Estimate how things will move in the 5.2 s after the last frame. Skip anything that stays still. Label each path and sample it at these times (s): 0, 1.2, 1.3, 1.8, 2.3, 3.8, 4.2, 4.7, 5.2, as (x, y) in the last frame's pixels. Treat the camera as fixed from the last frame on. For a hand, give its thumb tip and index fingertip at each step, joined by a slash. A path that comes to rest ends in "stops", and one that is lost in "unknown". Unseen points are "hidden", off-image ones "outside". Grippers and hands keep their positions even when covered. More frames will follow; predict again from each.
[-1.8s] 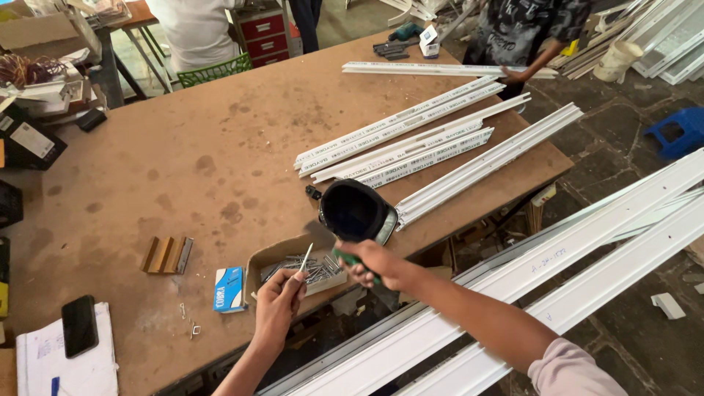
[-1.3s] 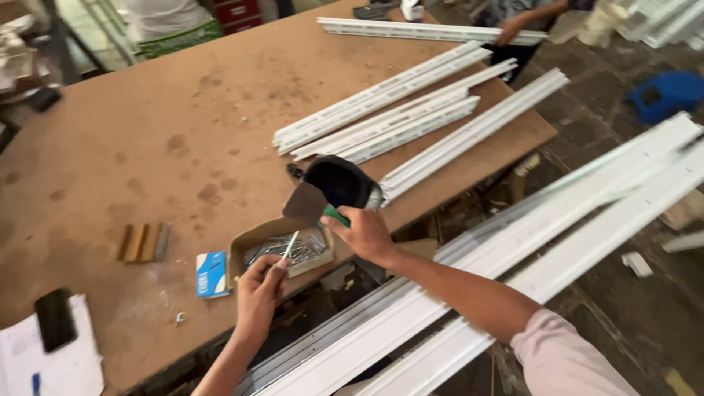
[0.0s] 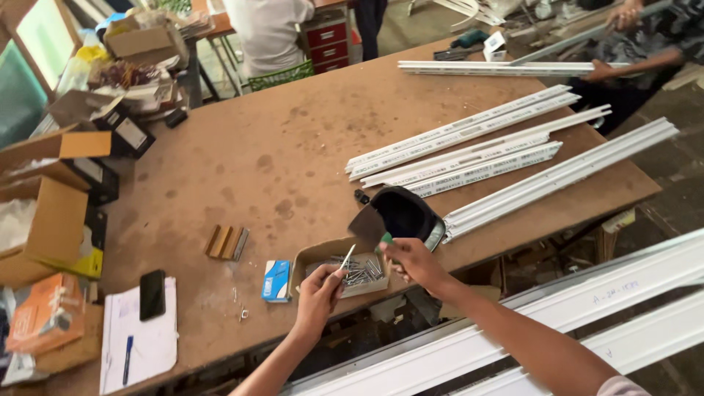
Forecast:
scraper with green handle: (384, 235) (362, 268) (362, 266) (365, 261) (366, 268) (365, 267) (375, 245) (369, 257) (380, 241)
small thin metal file: (345, 262) (330, 288) (332, 287) (337, 282) (338, 278) (334, 279) (339, 265) (336, 273) (338, 264)
left hand: (338, 272)/(344, 276) (345, 287)/(346, 291) (344, 286)/(347, 286) (342, 281)/(346, 286) (340, 279)/(343, 284) (339, 277)/(343, 281) stops
right hand: (379, 246)/(385, 263) (360, 279)/(377, 279) (360, 278)/(378, 280) (361, 272)/(378, 275) (364, 279)/(370, 270) (362, 277)/(377, 273) (369, 257)/(384, 257) (365, 261)/(381, 266) (368, 254)/(383, 265)

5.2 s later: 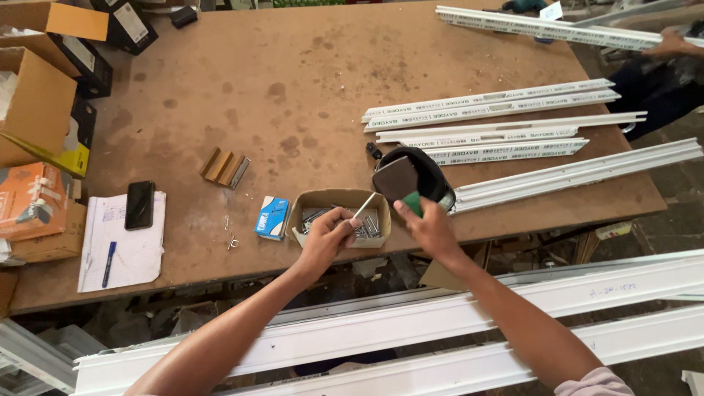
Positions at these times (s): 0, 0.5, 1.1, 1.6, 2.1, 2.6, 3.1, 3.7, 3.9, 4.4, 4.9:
scraper with green handle: (407, 196) (398, 208) (404, 200) (408, 203) (396, 215) (397, 210) (396, 214) (413, 193) (393, 217) (390, 225) (390, 224)
small thin metal file: (361, 210) (358, 216) (365, 213) (361, 215) (357, 224) (359, 208) (361, 210) (364, 212) (350, 210) (345, 230) (345, 228)
right hand: (393, 206)/(403, 222) (384, 223)/(406, 227) (399, 204)/(409, 230) (393, 213)/(415, 224) (386, 220)/(406, 232) (390, 214)/(404, 234) (391, 225)/(410, 231) (409, 195)/(418, 222) (385, 227)/(401, 233) (381, 236)/(399, 239) (380, 234)/(396, 239)

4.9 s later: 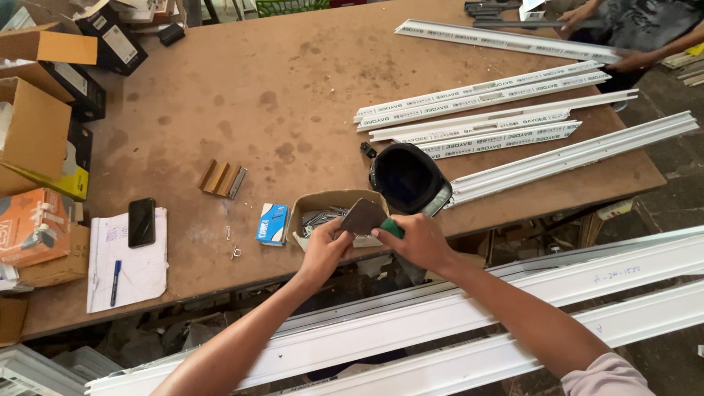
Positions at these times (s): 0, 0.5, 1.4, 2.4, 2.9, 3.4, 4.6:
scraper with green handle: (384, 222) (390, 212) (372, 257) (374, 253) (375, 246) (376, 243) (373, 236)
left hand: (351, 233)/(356, 235) (342, 235)/(342, 218) (366, 252)/(370, 236) (359, 256)/(364, 267) (360, 257)/(365, 268) (360, 261)/(358, 276) (357, 248)/(358, 255)
right hand: (374, 233)/(391, 237) (379, 223)/(398, 229) (366, 279)/(360, 228) (376, 267)/(374, 238) (381, 257)/(377, 229) (380, 255)/(378, 224) (369, 255)/(378, 222)

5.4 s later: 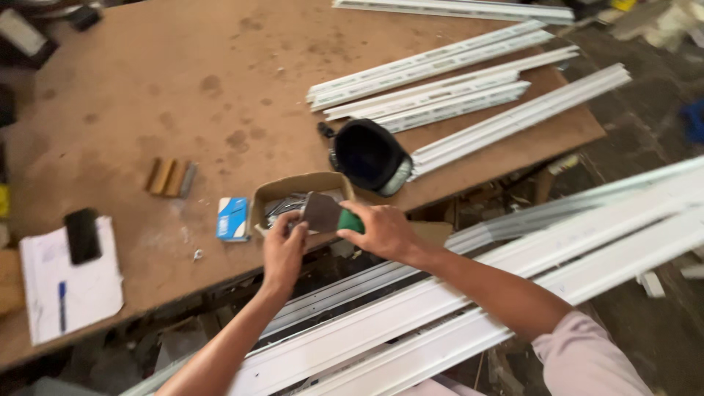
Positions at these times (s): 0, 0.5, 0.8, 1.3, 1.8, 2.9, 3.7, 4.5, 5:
small thin metal file: (303, 213) (289, 235) (306, 228) (306, 224) hidden (303, 223) (303, 218) (297, 218) (297, 211)
left hand: (305, 224)/(306, 215) (301, 238)/(304, 226) (303, 238)/(309, 232) (306, 230)/(310, 222) (301, 226)/(306, 230) (307, 225)/(305, 220) (302, 220)/(304, 214) (296, 217)/(305, 217) (291, 214)/(300, 212)
right hand: (340, 233)/(343, 202) (344, 228)/(347, 198) (345, 228)/(339, 200) (347, 228)/(342, 207) (345, 234)/(342, 224) (344, 231)/(346, 225) (344, 235)/(352, 229) stops

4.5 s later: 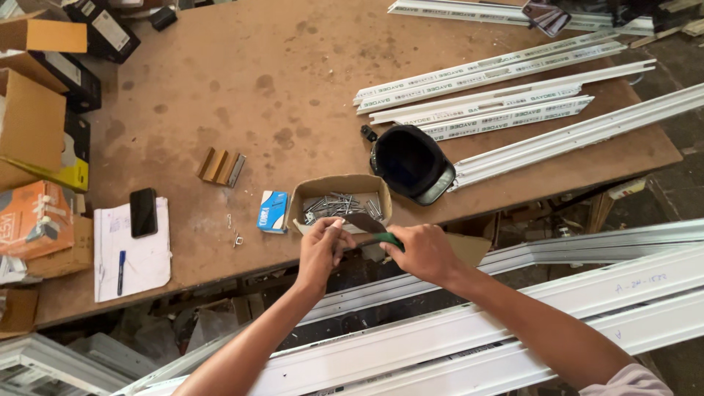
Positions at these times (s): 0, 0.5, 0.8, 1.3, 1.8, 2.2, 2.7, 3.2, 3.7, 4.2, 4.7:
scraper with green handle: (382, 232) (377, 234) (376, 230) (375, 227) (369, 229) (371, 227) (374, 224) (398, 191) (383, 212) stops
small thin metal file: (338, 223) (339, 217) (338, 224) hidden hidden hidden (344, 227) (353, 207) (357, 212) stops
left hand: (338, 222)/(346, 223) (333, 218)/(341, 217) (340, 223)/(346, 223) (350, 230)/(358, 228) (353, 234)/(355, 230) (351, 230)/(359, 231) (351, 225)/(355, 236) (348, 218)/(358, 228) (352, 220)/(363, 237) stops
right hand: (382, 246)/(390, 240) (381, 247)/(387, 241) (377, 243)/(384, 234) (375, 239)/(382, 231) (372, 242)/(377, 232) (374, 241)/(381, 233) (376, 236)/(384, 228) (399, 202)/(410, 199) (383, 224)/(389, 225) (382, 226)/(391, 234) (384, 223)/(393, 237)

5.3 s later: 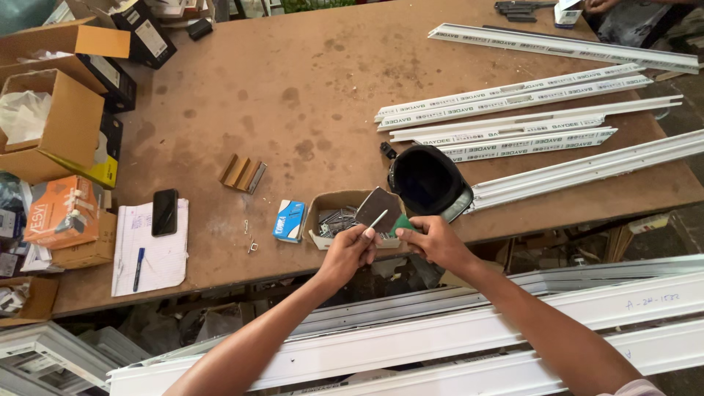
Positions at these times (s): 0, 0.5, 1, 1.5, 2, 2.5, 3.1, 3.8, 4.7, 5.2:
scraper with green handle: (396, 222) (402, 217) (400, 217) (411, 207) (404, 214) (401, 218) (394, 226) (431, 273) (380, 268) (382, 256)
small thin metal file: (376, 221) (373, 220) (373, 220) (363, 213) (375, 249) (340, 227) hidden hidden (366, 267) (358, 261)
left hand: (371, 228)/(377, 244) (369, 227)/(375, 243) (369, 228)/(375, 243) (361, 222)/(369, 237) (375, 253)/(369, 271) (354, 232)/(346, 212) (373, 238)/(375, 223) (399, 306)/(415, 286) (363, 290)/(373, 278) (358, 281)/(366, 269)
right hand: (398, 230)/(408, 245) (403, 225)/(409, 238) (403, 224)/(411, 238) (413, 214)/(415, 228) (404, 223)/(412, 238) (400, 226)/(413, 242) (394, 236)/(402, 245) (421, 280)/(430, 267) (383, 278)/(388, 263) (382, 264)/(388, 253)

